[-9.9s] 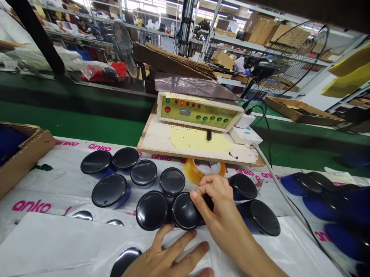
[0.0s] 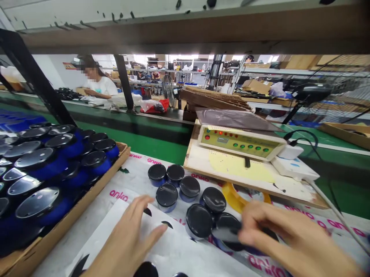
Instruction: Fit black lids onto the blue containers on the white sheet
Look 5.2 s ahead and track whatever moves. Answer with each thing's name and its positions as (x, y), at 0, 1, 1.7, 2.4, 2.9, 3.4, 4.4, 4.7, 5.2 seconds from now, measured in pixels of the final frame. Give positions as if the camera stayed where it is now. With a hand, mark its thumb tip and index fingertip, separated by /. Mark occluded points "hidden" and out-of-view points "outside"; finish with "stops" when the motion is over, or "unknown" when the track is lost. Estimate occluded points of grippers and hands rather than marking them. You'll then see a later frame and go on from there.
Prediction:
black round lid disc: (227, 235) (169, 194) (169, 197) (166, 194) stops
black round lid disc: hidden hidden hidden hidden (146, 261) (172, 176) (156, 174) stops
left hand: (161, 225)/(157, 202) (168, 213)/(165, 184) (168, 213)/(165, 183) (161, 207)/(162, 181) (131, 266)/(136, 269) (154, 183)/(151, 169) (160, 184)/(158, 167) stops
right hand: (235, 232)/(247, 240) (173, 176)/(177, 187) (175, 181)/(177, 189) (166, 227)/(160, 227) outside/(161, 276) (186, 178)/(180, 179) (159, 167)/(159, 158) (160, 169)/(159, 161) (161, 170)/(159, 163)

